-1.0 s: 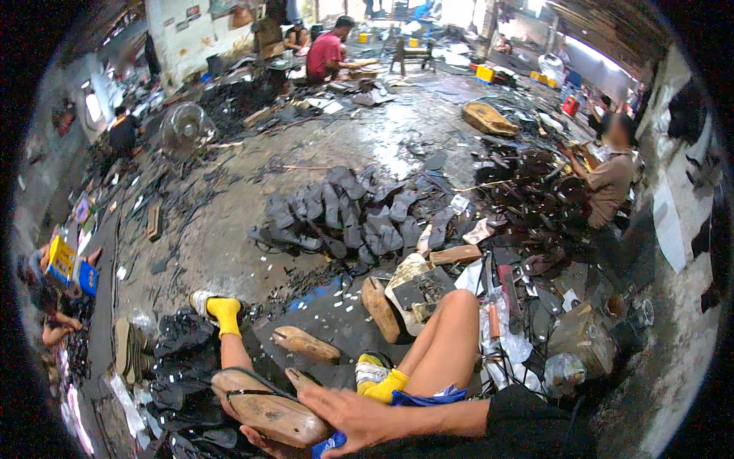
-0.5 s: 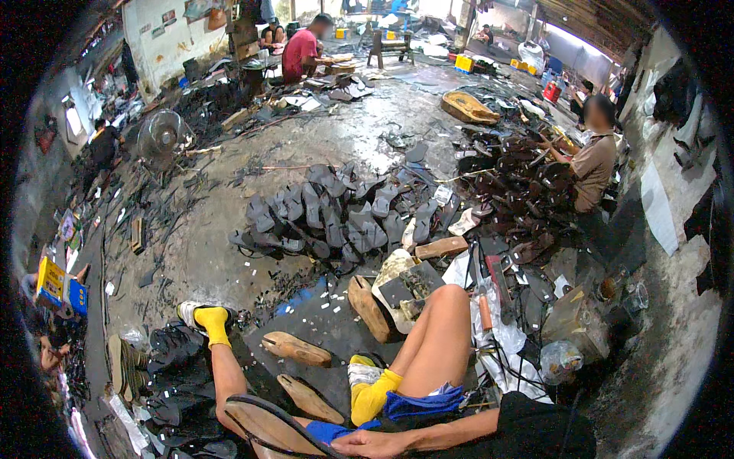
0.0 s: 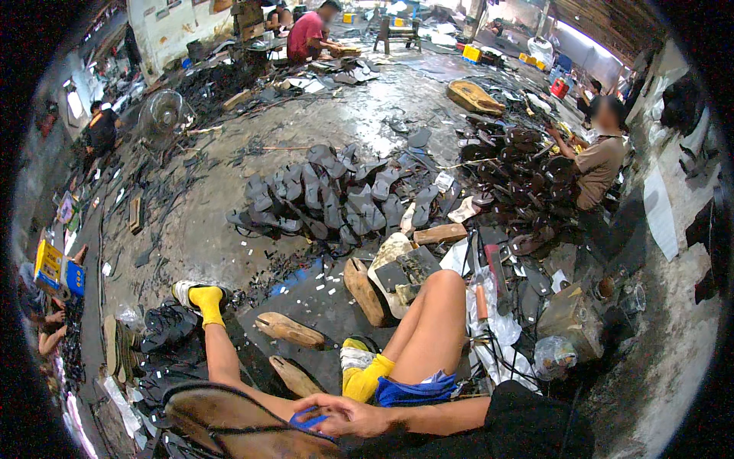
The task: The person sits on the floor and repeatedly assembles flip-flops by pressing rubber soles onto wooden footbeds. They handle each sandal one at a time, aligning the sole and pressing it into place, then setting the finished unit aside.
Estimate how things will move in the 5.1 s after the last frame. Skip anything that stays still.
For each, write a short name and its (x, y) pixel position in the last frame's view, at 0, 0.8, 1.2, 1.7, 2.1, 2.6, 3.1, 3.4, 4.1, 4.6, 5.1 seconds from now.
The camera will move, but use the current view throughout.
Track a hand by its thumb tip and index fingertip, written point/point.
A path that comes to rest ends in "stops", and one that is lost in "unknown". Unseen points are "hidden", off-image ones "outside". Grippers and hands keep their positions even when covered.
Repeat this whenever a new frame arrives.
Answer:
black flip-flop: (239, 427) (316, 396) (315, 385) (291, 394) (246, 381) (307, 389) (184, 432) stops
wooden shoe last: (247, 429) (351, 405) (340, 386) (317, 388) (328, 376) (347, 324) stops
black flip-flop: hidden hidden hidden hidden hidden hidden hidden (273, 219) (380, 431) (358, 436) (329, 396)
left hand: (290, 419)/(257, 398) (305, 423)/(284, 404) (323, 437)/(307, 413) (300, 437)/(295, 412) (208, 374)/(219, 354) (276, 364)/(284, 345) (184, 441)/(162, 440) (228, 407)/(207, 402) (338, 435)/(318, 403) (345, 448)/(328, 435) (315, 401)/(314, 383)
right hand: (321, 438)/(301, 422) (375, 423)/(346, 421) (334, 426)/(331, 369) (325, 422)/(322, 373) (353, 391)/(342, 354) (291, 345)/(280, 327) (294, 279)/(295, 263) (299, 247)/(292, 231) (376, 408)/(327, 401) (362, 438)/(342, 428) (308, 342)/(306, 328)

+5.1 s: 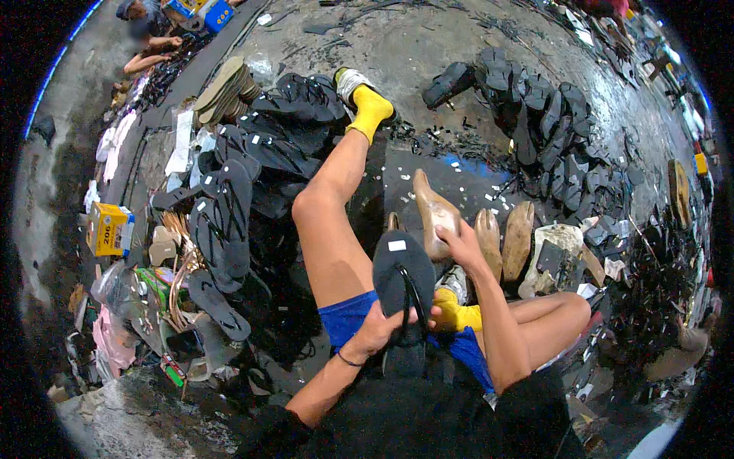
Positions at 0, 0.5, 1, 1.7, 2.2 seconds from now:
wooden shoe last: (487, 241) (487, 241) (486, 256) (375, 299) (385, 266)
black flip-flop: (404, 293) (373, 276) (376, 257) (367, 290) (373, 241)
wooden shoe last: (436, 218) (438, 235) (425, 222) stops
left hand: (414, 306)/(424, 285) (370, 265)/(389, 255) (373, 246)/(392, 231) (334, 281)/(388, 268) (358, 263)/(381, 250)
right hand: (440, 233)/(446, 218) (444, 251)/(452, 238) (494, 286)/(491, 268) (385, 347)/(404, 306) (393, 322)/(414, 282)

